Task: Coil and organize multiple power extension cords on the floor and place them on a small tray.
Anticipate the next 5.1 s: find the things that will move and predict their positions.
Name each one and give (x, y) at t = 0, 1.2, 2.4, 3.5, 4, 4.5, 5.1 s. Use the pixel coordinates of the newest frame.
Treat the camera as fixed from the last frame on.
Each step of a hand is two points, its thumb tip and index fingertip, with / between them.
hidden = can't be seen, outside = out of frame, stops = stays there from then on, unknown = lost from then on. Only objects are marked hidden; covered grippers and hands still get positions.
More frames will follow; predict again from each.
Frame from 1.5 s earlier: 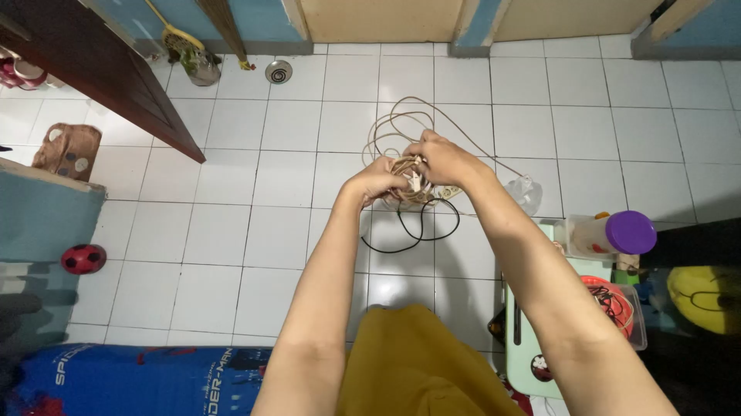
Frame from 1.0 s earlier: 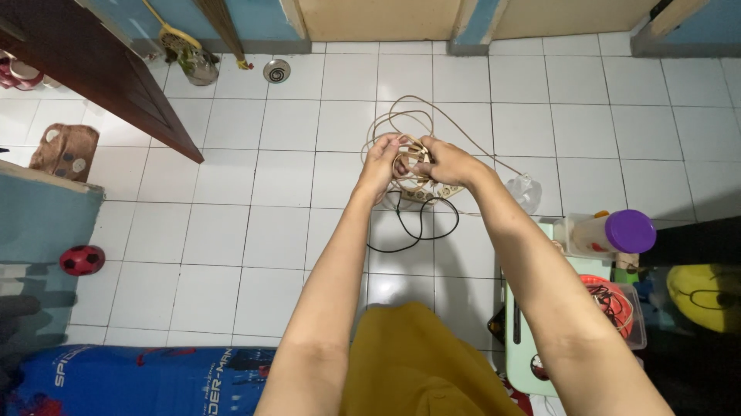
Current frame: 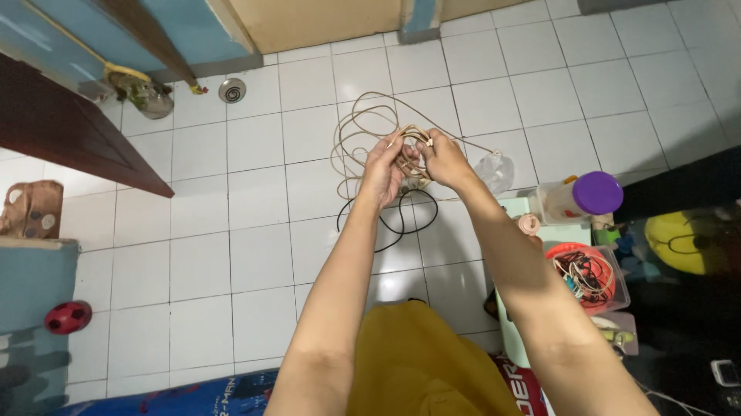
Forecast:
coiled beige cord bundle: (415, 154) (586, 239) (607, 258) (590, 286) stops
left hand: (398, 138)/(405, 131) (574, 231)/(573, 230) (592, 267)/(600, 252) (510, 229)/(504, 207) (409, 215)/(397, 195) (389, 191)/(376, 175) (380, 191)/(370, 172)
right hand: (418, 143)/(423, 139) (597, 244)/(591, 239) (591, 267)/(609, 264) (517, 230)/(524, 219) (435, 219)/(435, 204) (410, 198)/(409, 180) (391, 186)/(384, 171)

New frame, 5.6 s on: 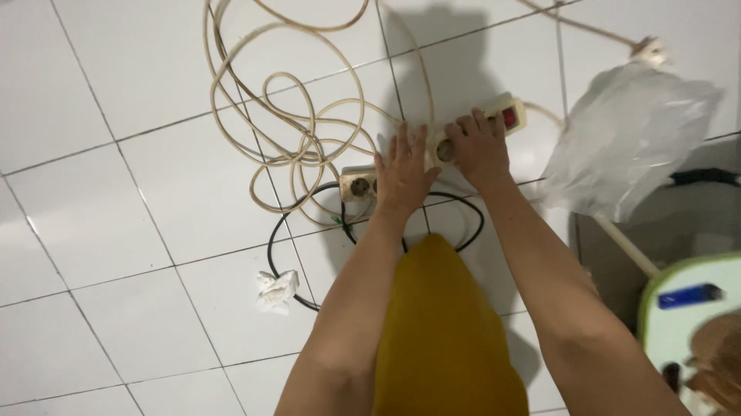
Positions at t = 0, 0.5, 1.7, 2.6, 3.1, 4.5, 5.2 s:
cream power strip with red switch: (477, 129) (509, 51) outside (476, 125) (382, 57) outside outside
left hand: (437, 171)/(421, 125) (556, 194)/(508, 103) unknown
right hand: (457, 153)/(450, 129) (549, 125)/(630, 32) unknown

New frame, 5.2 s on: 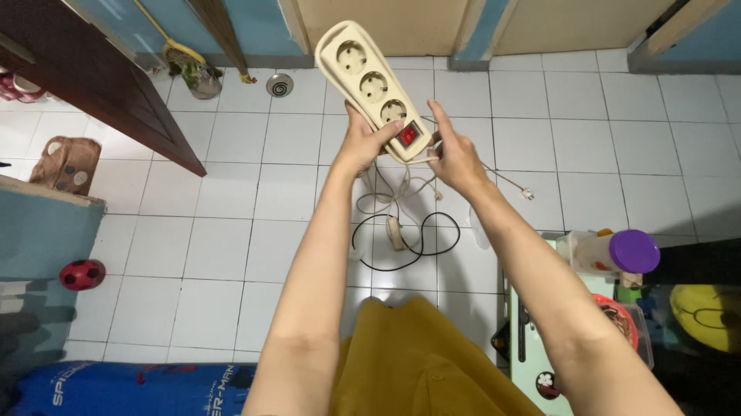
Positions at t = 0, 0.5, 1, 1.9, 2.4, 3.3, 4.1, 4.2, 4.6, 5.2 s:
cream power strip with red switch: (374, 90) (400, 165) (407, 94) (365, 67) (409, 144) (375, 106) (415, 138) (414, 158) (409, 154) (383, 84)
left hand: (399, 124)/(364, 90) (388, 191)/(400, 137) (429, 151)/(381, 103) (385, 108)/(355, 65) (387, 168)/(390, 132) (404, 122)/(371, 105) (411, 169)/(402, 127) (404, 186)/(398, 146) (404, 174)/(407, 130) (432, 112)/(375, 93)
right hand: (430, 155)/(436, 99) (413, 151)/(408, 110) (423, 141)/(451, 99) (448, 118)/(448, 77) (419, 135)/(407, 100) (400, 165)/(425, 112) (449, 127)/(457, 82) (446, 125)/(452, 84) (448, 139)/(433, 105) (410, 119)/(450, 83)

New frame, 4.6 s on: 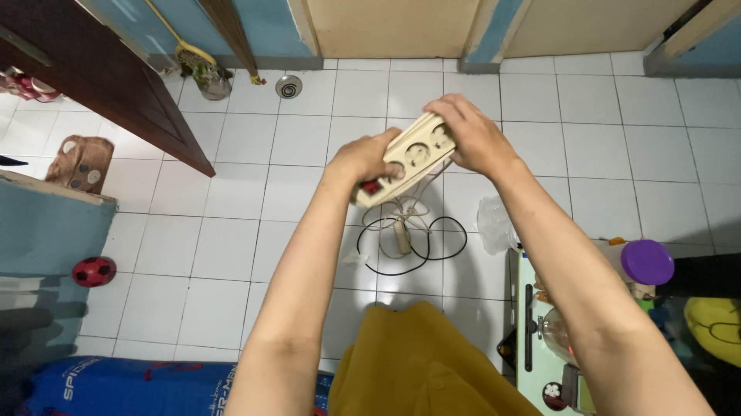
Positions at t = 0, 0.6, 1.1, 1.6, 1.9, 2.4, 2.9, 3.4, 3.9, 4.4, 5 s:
cream power strip with red switch: (405, 159) (376, 91) (361, 97) (407, 152) (403, 136) (367, 108) (369, 98) (385, 125) (406, 136) (405, 126) (340, 124)
left hand: (401, 179)/(403, 135) (426, 117)/(369, 100) (388, 138)/(351, 98) (385, 184)/(397, 132) (371, 169)/(368, 115) (411, 125)/(398, 108) (387, 149)/(387, 116) (383, 176)/(363, 113) (343, 138)/(385, 126) (404, 169)/(433, 152) (349, 156)/(364, 136)
right hand: (444, 142)/(427, 109) (404, 125)/(442, 88) (464, 127)/(471, 83) (439, 118)/(426, 79) (433, 134)/(442, 92) (394, 147)/(433, 108) (432, 121)/(430, 71) (424, 148)/(411, 121) (415, 109)/(405, 114) (438, 102)/(413, 110) (487, 88)/(476, 95)

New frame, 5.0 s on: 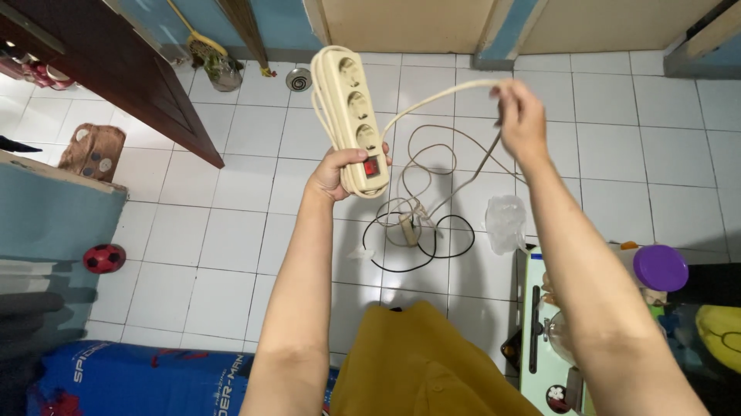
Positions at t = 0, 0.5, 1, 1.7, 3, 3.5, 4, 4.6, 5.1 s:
cream power strip with red switch: (353, 121) (372, 149) (443, 201) (391, 176) (414, 206) (432, 167) (427, 158) (421, 154) (405, 175)
left hand: (361, 153)/(377, 134) (382, 176)/(383, 154) (404, 239)/(440, 209) (390, 190)/(387, 157) (407, 221)/(408, 189) (400, 199)/(437, 188) (418, 188)/(406, 151) (412, 185)/(402, 127) (390, 196)/(406, 144)
right hand: (503, 89)/(492, 96) (466, 85)/(465, 83) (436, 140)/(433, 137) (438, 152)/(441, 145) (422, 183)/(426, 171) (444, 147)/(434, 145) (444, 149)/(436, 161) (435, 157)/(425, 168) (449, 178)/(443, 172)

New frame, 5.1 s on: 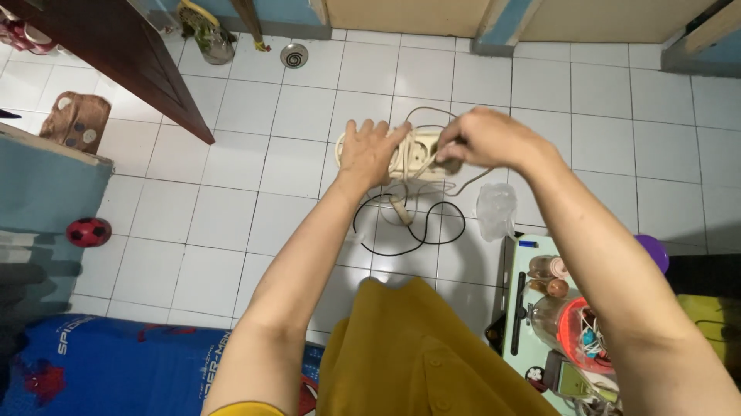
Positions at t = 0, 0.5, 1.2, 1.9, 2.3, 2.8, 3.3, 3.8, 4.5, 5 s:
cream power strip with red switch: (399, 156) (429, 135) (410, 163) (385, 113) (406, 147) (432, 115) (395, 121) (450, 163) (408, 124) (457, 172)
left hand: (383, 177)/(402, 123) (422, 180)/(412, 111) (390, 191)/(414, 130) (381, 152)/(362, 89) (388, 171)/(411, 113) (422, 171)/(426, 106) (384, 147)/(370, 100) (431, 182)/(426, 134) (396, 151)/(382, 96) (436, 191)/(435, 141)
right hand: (445, 160)/(440, 154) (449, 152)/(445, 132) (445, 157)/(450, 147) (432, 154)/(433, 151) (438, 152)/(438, 140) (439, 138)/(437, 146) (424, 160)/(420, 154) (443, 127)/(438, 127) (423, 155)/(425, 146) (436, 139)/(437, 136)

